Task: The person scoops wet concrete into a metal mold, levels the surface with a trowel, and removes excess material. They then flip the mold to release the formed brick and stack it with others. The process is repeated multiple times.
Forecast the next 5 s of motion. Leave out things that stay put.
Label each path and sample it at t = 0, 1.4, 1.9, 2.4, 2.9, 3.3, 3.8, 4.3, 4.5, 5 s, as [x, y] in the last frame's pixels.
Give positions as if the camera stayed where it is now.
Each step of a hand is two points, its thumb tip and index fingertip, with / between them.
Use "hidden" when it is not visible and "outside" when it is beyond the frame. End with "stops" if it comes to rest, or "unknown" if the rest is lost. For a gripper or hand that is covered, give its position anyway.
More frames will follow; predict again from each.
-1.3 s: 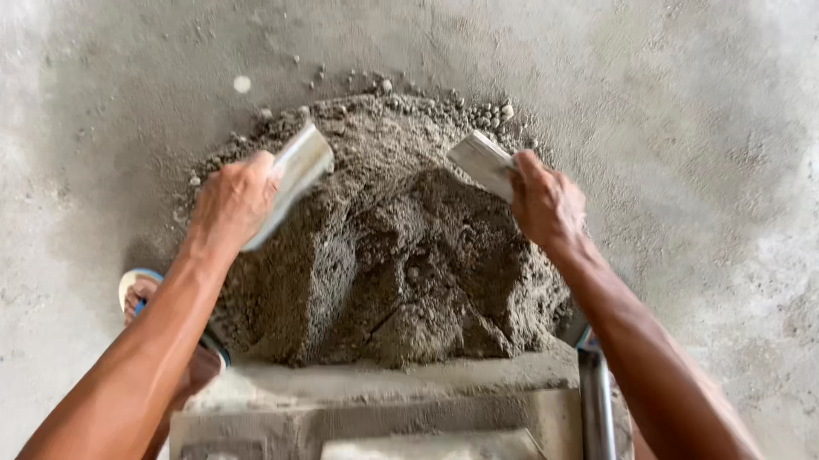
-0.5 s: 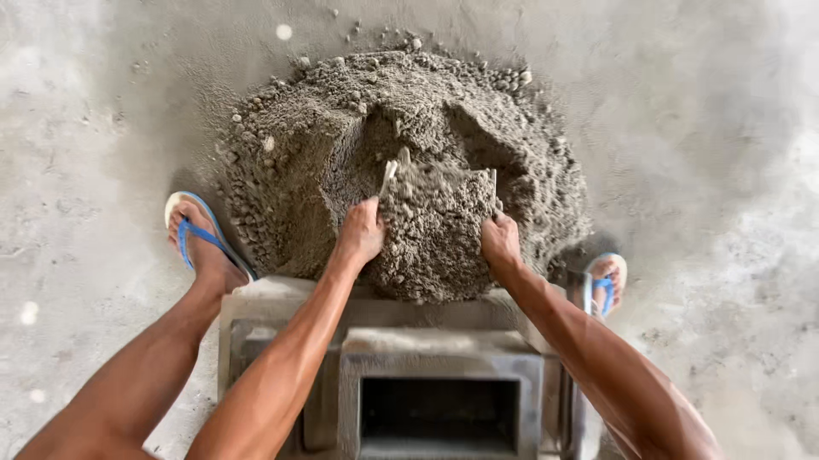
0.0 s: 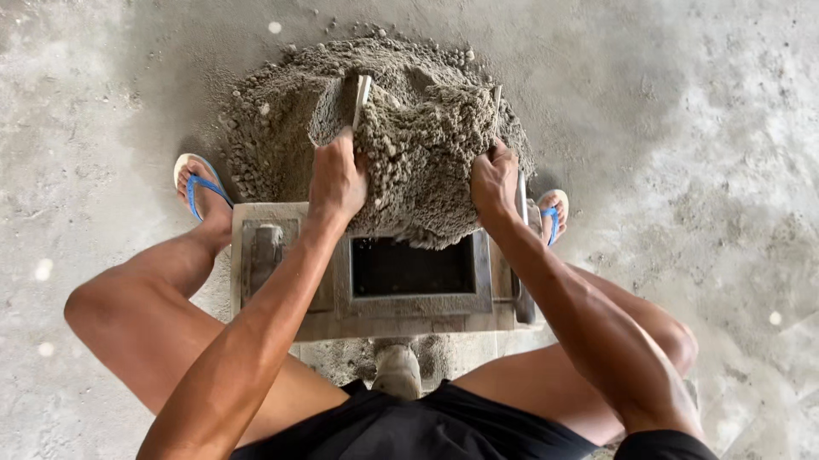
metal scraper plate: [361, 105] [364, 114] [311, 133] [354, 218] [373, 227] [426, 258] [344, 154] [342, 121] [334, 121] [325, 194]
metal scraper plate: [496, 115] [468, 171] [379, 186] [400, 254] [471, 243] [417, 294] [448, 177] [382, 191] [393, 173] [390, 242]
left hand: [357, 165]/[359, 153] [363, 145]/[355, 138] [309, 147]/[296, 139] [354, 281]/[344, 253] [361, 283]/[357, 254] [390, 269]/[417, 260] [329, 198]/[329, 178] [333, 147]/[329, 144] [324, 143]/[323, 139] [322, 246]/[311, 222]
right hand: [487, 170]/[477, 165] [487, 181]/[489, 174] [386, 189]/[382, 184] [443, 257]/[408, 257] [509, 287]/[489, 263] [461, 287]/[455, 289] [487, 193]/[475, 194] [408, 188]/[410, 195] [417, 176]/[420, 185] [442, 243]/[411, 242]

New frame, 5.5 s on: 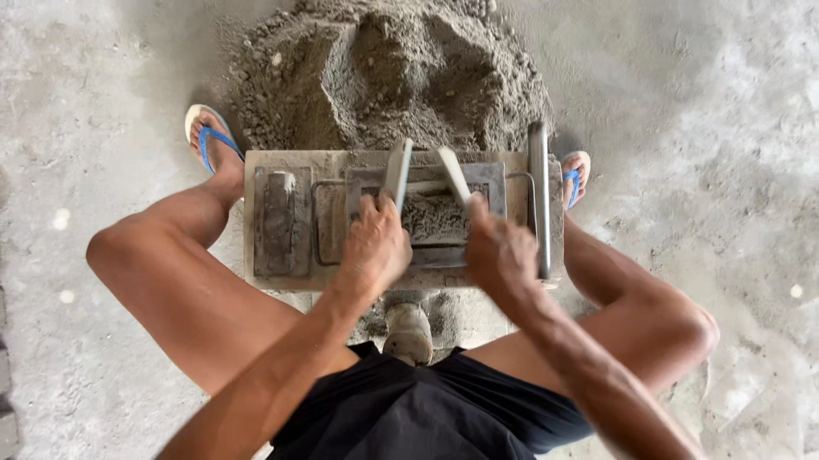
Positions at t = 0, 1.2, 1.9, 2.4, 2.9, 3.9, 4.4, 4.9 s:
metal scraper plate: [398, 179] [392, 185] [316, 165] [365, 90] [407, 116] stops
metal scraper plate: [454, 179] [452, 175] [565, 183] [519, 84] [466, 113] stops
light wooden tamper block: hidden hidden hidden hidden hidden hidden [229, 368] [46, 327]
left hand: [400, 241]/[386, 209] [408, 245]/[380, 213] [309, 218]/[298, 178] [348, 96]/[347, 86] [376, 115]/[371, 112] [166, 203]/[158, 195] [257, 355]/[228, 342] [37, 320]/[22, 300]
right hand: [484, 236]/[478, 218] [472, 220]/[467, 234] [589, 225]/[583, 236] [531, 109]/[529, 114] [512, 115]/[510, 113] [378, 135]/[380, 148] [242, 364]/[245, 355] [122, 244]/[127, 250]

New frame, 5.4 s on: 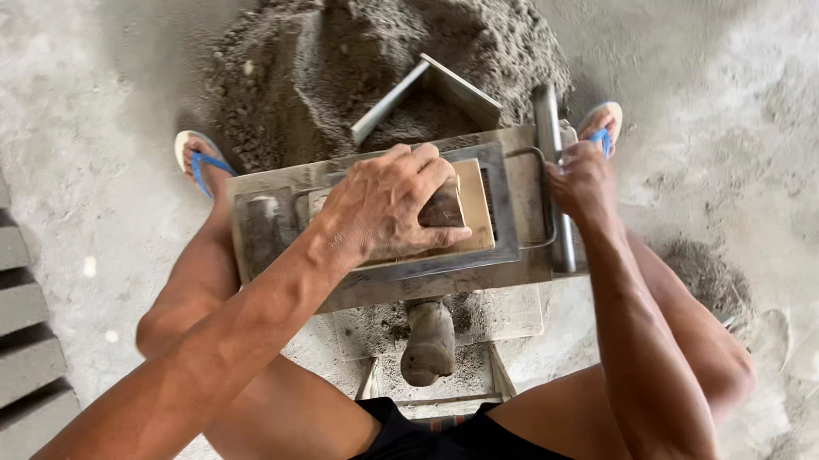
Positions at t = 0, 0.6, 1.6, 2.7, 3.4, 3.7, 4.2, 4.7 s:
steel pipe: [554, 176] [583, 167] [467, 242] [466, 189] [447, 235] [456, 244] [437, 273] [468, 280]
light wooden tamper block: [429, 211] [440, 207] [401, 224] [392, 230] [409, 231] [411, 222] [403, 233] [399, 222]
left hand: [470, 243]/[445, 193] [496, 238]/[461, 189] [381, 266]/[367, 187] [385, 268]/[364, 192] [383, 275]/[365, 192] [383, 272]/[365, 187] [383, 263]/[364, 190] [390, 265]/[365, 188]
right hand: [546, 170]/[552, 183] [593, 157]/[592, 168] [436, 243]/[436, 262] [433, 260]/[426, 268] [429, 241]/[428, 265] [441, 238]/[431, 268] [400, 261]/[403, 275] [454, 266]/[442, 297]

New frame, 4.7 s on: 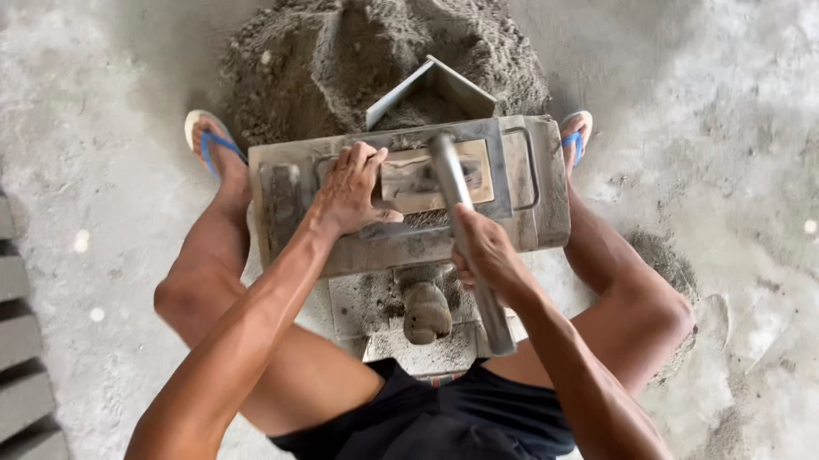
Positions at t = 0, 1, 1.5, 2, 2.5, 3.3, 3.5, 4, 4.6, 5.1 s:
steel pipe: [471, 243] [510, 171] stops
light wooden tamper block: [425, 176] [415, 162] [148, 389] [97, 435] hidden hidden hidden hidden hidden hidden
wide ridged metal trowel: hidden hidden hidden hidden hidden [696, 326] [662, 329] [580, 340] [689, 339] [695, 248]
left hand: [406, 225]/[388, 159] [403, 195]/[387, 152] [210, 363]/[171, 358] [167, 276]/[146, 264] [449, 193]/[458, 160] [744, 244]/[733, 210] [758, 339]/[726, 311] [730, 343]/[703, 321] [771, 311]/[750, 286] [598, 197]/[592, 167]
right hand: [467, 216]/[453, 248] [439, 191]/[426, 153] [192, 365]/[183, 343] [179, 316]/[151, 301] [470, 181]/[483, 144] [743, 314]/[752, 310] [671, 330]/[683, 338] [589, 343]/[582, 351] [680, 343]/[675, 355] [666, 264]/[680, 267]

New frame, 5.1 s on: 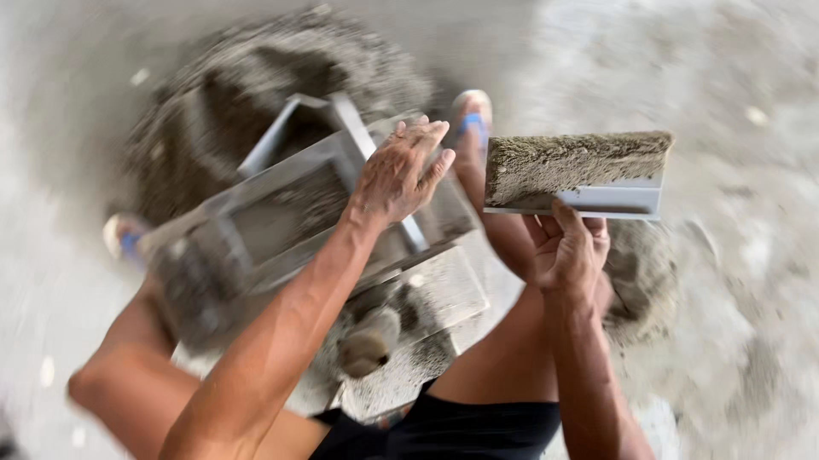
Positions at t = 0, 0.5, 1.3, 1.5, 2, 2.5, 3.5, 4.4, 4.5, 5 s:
wide ridged metal trowel: [576, 179] [379, 227] [322, 212] [361, 195] [359, 153] [302, 199] [362, 123] [685, 223] [691, 248] [659, 269]
left hand: [454, 162]/[449, 134] [258, 226]/[254, 198] [252, 221]/[254, 190] [288, 205]/[292, 174] [242, 224]/[235, 192] [221, 234]/[220, 199] [256, 221]/[254, 189] [636, 213]/[626, 214] [645, 237]/[633, 233] [549, 182]/[544, 179]
right hand: [560, 205]/[575, 203] [360, 247]/[385, 230] [328, 215]/[344, 164] [364, 192]/[388, 143] [359, 161]/[373, 135] [306, 208]/[337, 185] [373, 125]/[394, 115] [719, 239]/[739, 220] [720, 259]/[732, 237] [603, 180]/[602, 196]

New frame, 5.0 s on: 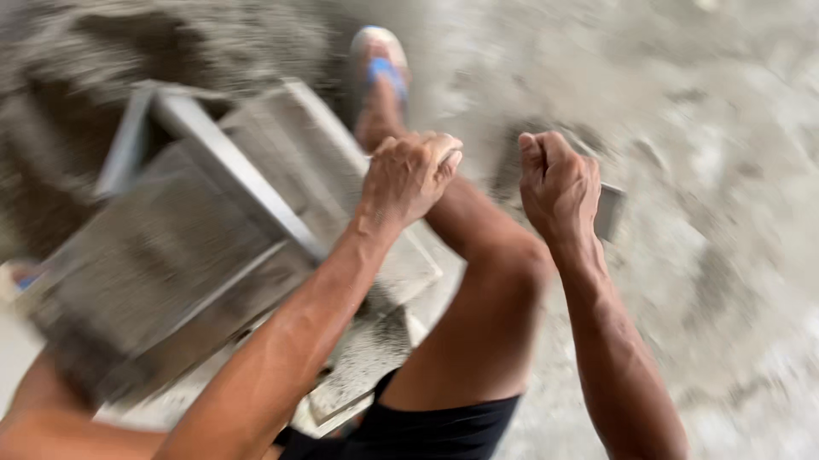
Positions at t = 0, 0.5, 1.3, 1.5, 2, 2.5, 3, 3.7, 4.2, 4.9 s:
steel pipe: [243, 179] [243, 179] [295, 168] [303, 173] [284, 170] [298, 216] [191, 288] [127, 232] [191, 251] [290, 263]
dark press plate with handle: [76, 343] [76, 343] [126, 273] [181, 248] [184, 236] [189, 232] [166, 245] [182, 267] [173, 263] [183, 251]
left hand: [464, 159]/[461, 152] [60, 316]/[42, 314] [146, 298]/[104, 275] [215, 267]/[176, 236] [217, 259]/[185, 227] [233, 246]/[191, 207] [196, 298]/[129, 246] [202, 305]/[135, 251] [202, 307]/[136, 251] [113, 278]/[87, 253]
right hand: [529, 145]/[533, 161] [142, 301]/[132, 285] [314, 187]/[330, 188] [327, 187]/[338, 189] [313, 194]/[324, 183] [264, 203]/[292, 183] [121, 298]/[171, 313] [97, 318]/[147, 313] [149, 296]/[191, 302] [236, 234]/[264, 264]

